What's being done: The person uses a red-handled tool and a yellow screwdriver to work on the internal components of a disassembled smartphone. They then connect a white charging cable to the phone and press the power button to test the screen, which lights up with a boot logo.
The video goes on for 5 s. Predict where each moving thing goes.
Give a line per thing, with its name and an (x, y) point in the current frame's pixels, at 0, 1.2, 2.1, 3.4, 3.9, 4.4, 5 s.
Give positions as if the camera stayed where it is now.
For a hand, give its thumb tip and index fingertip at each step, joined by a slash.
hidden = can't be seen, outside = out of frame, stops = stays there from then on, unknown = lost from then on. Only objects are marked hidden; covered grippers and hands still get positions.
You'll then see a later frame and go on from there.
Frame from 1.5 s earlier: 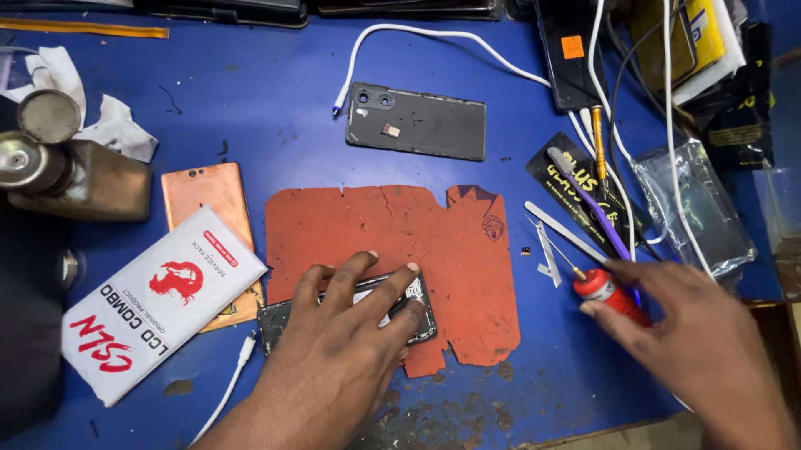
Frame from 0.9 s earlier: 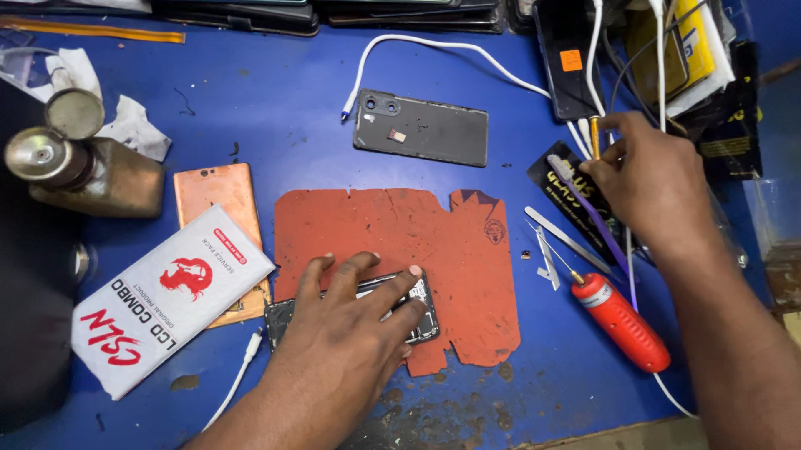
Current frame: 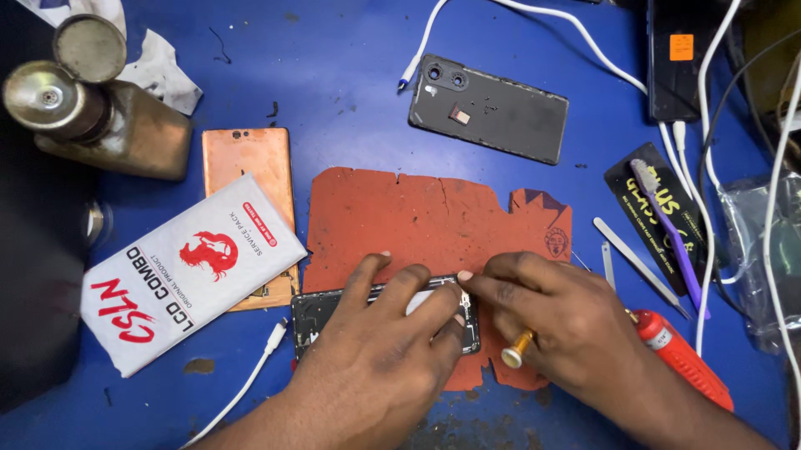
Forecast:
yellow screwdriver: (517, 347) (627, 79) (594, 212) (544, 278) (510, 272) (510, 268) (521, 252)
left hand: (436, 361)/(446, 327) (422, 360)/(451, 328) (421, 368)/(454, 332) (434, 366)/(457, 340) (437, 364)/(456, 338) (430, 364)/(456, 333) (431, 361)/(457, 331)
right hand: (497, 315)/(470, 275) (595, 84)/(646, 50) (582, 223)/(637, 180) (521, 291)/(560, 261) (479, 289)/(502, 257) (488, 287)/(506, 259) (483, 301)/(493, 272)

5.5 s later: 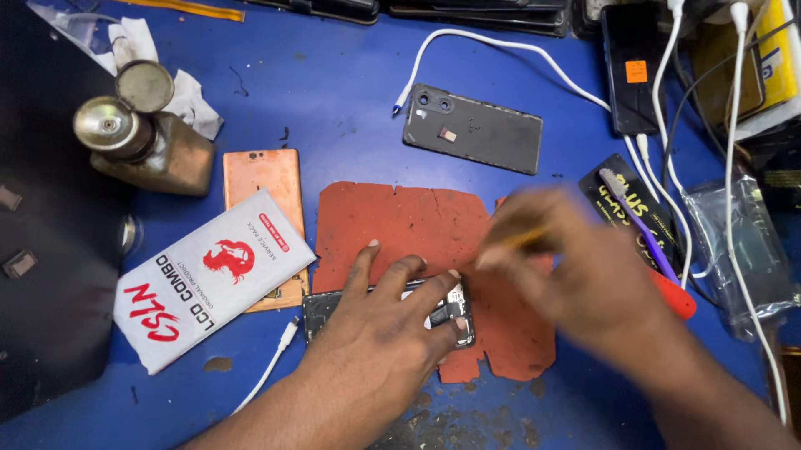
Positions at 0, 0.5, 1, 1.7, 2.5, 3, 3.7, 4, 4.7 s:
yellow screwdriver: (516, 240) (533, 134) (575, 258) (550, 301) (539, 322) (512, 330) (485, 318) stops
left hand: (427, 365)/(451, 331) (421, 363)/(451, 330) (442, 351)/(448, 326) (457, 331)/(448, 321) (458, 348)/(449, 315) (412, 343)/(432, 298) (424, 354)/(446, 300) (424, 355)/(444, 301) (428, 352)/(453, 294)
right hand: (491, 252)/(510, 219) (517, 142)/(547, 113) (568, 264)/(612, 235) (532, 311)/(584, 285) (517, 335)/(576, 311) (503, 336)/(538, 326) (481, 348)/(495, 327) (476, 343)/(493, 317) (478, 342)/(489, 319)

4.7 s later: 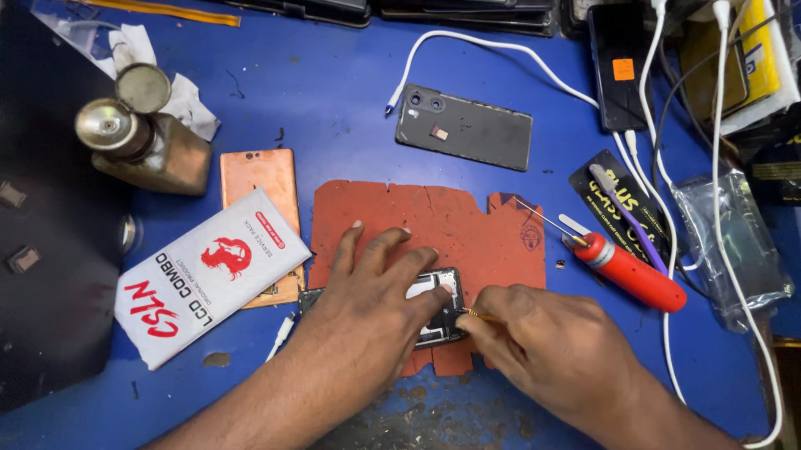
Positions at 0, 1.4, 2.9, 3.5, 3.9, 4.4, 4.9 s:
yellow screwdriver: (473, 312) outside (531, 85) (524, 87) (548, 119) (522, 273) (515, 295)
left hand: (424, 348)/(447, 290) (406, 326)/(438, 292) (410, 290)/(410, 273) (414, 279)/(411, 259) (415, 272)/(413, 240) (444, 299)/(433, 286) (437, 298)/(422, 294)
right hand: (472, 337)/(483, 314) outside (526, 90)/(558, 58) (521, 92)/(553, 61) (537, 134)/(585, 96) (521, 285)/(573, 261) (508, 304)/(563, 287)

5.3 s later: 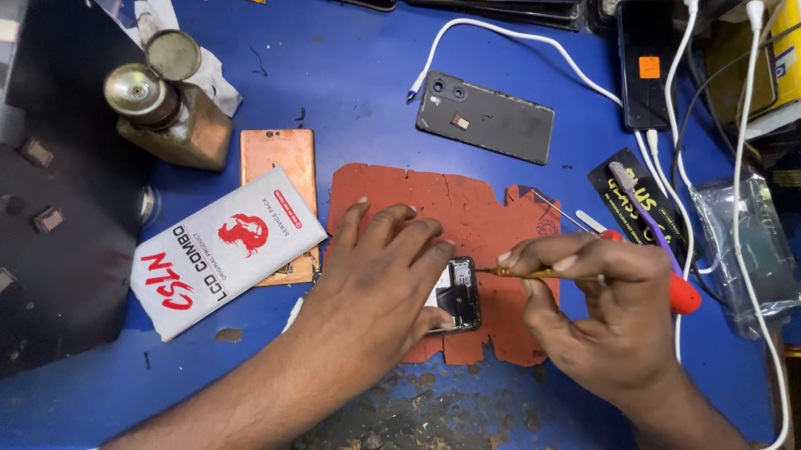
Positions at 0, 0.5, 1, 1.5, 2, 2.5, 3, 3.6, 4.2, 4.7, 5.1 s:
yellow screwdriver: (532, 273) (500, 269) hidden hidden hidden (536, 173) (550, 112) (543, 234) (528, 254) (539, 262) (537, 261)
left hand: (446, 323)/(445, 254) (434, 312)/(427, 274) (432, 306)/(426, 273) (431, 309)/(429, 272) (434, 308)/(430, 271) (436, 309)/(428, 270) (441, 297)/(429, 260) (450, 267)/(441, 226) (439, 263)/(432, 255) (435, 263)/(432, 260) (438, 265)/(432, 262)
right hand: (527, 284)/(575, 259) (495, 278)/(520, 260) (470, 282)/(482, 255) (472, 284)/(477, 256) (466, 279)/(480, 258) (514, 184)/(538, 154) (551, 113)/(567, 103) (553, 242)/(591, 236) (545, 261)/(581, 263) (543, 267)/(579, 269) (544, 268)/(580, 267)

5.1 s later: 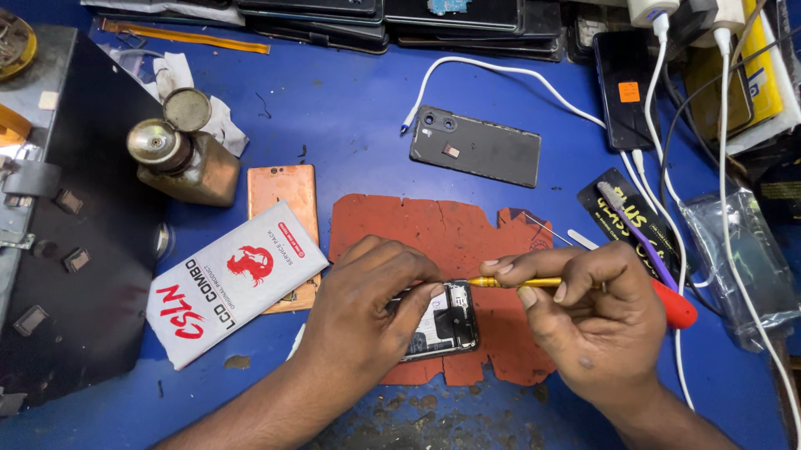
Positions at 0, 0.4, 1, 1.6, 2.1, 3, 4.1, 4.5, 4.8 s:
yellow screwdriver: (528, 283) (527, 282) hidden hidden hidden hidden (542, 336) (530, 339) (512, 339)
left hand: (434, 289)/(428, 286) (434, 287)/(427, 282) (418, 341)/(436, 319) (417, 351)/(437, 319) (419, 336)/(433, 321) (429, 314)/(442, 303) (450, 333)/(441, 317) (446, 333)/(437, 322) (450, 338)/(441, 322)
right hand: (535, 289)/(569, 287) (538, 288)/(573, 283) (512, 363)/(530, 363) (495, 374)/(511, 362) (488, 388)/(495, 369) (485, 381)/(489, 360) (517, 346)/(563, 326) (500, 343)/(555, 327) (496, 347)/(546, 330)

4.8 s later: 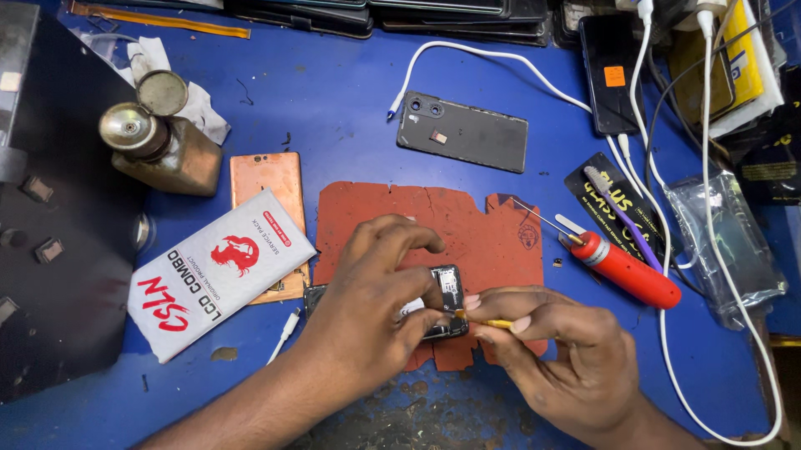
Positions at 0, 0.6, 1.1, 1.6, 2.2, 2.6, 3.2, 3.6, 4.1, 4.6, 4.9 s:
yellow screwdriver: (501, 324) (492, 330) (485, 334) (480, 331) (487, 329) (492, 328) (524, 94) (541, 141) (525, 255) stops
left hand: (440, 326)/(430, 310) (423, 324)/(425, 297) (422, 324)/(426, 297) (422, 317)/(427, 294) (421, 315)/(425, 294) (424, 317)/(427, 292) (428, 306)/(426, 287) (431, 295)/(429, 270) (442, 296)/(440, 275) (434, 289)/(429, 284) (437, 290)/(429, 285)
right hand: (485, 333)/(535, 314) (498, 358)/(524, 340) (482, 352)/(508, 341) (479, 352)/(493, 339) (485, 360)/(499, 341) (478, 347)/(493, 319) (513, 97)/(540, 64) (518, 153)/(557, 122) (511, 271)/(559, 242) (511, 274)/(559, 244) (513, 275)/(562, 248)

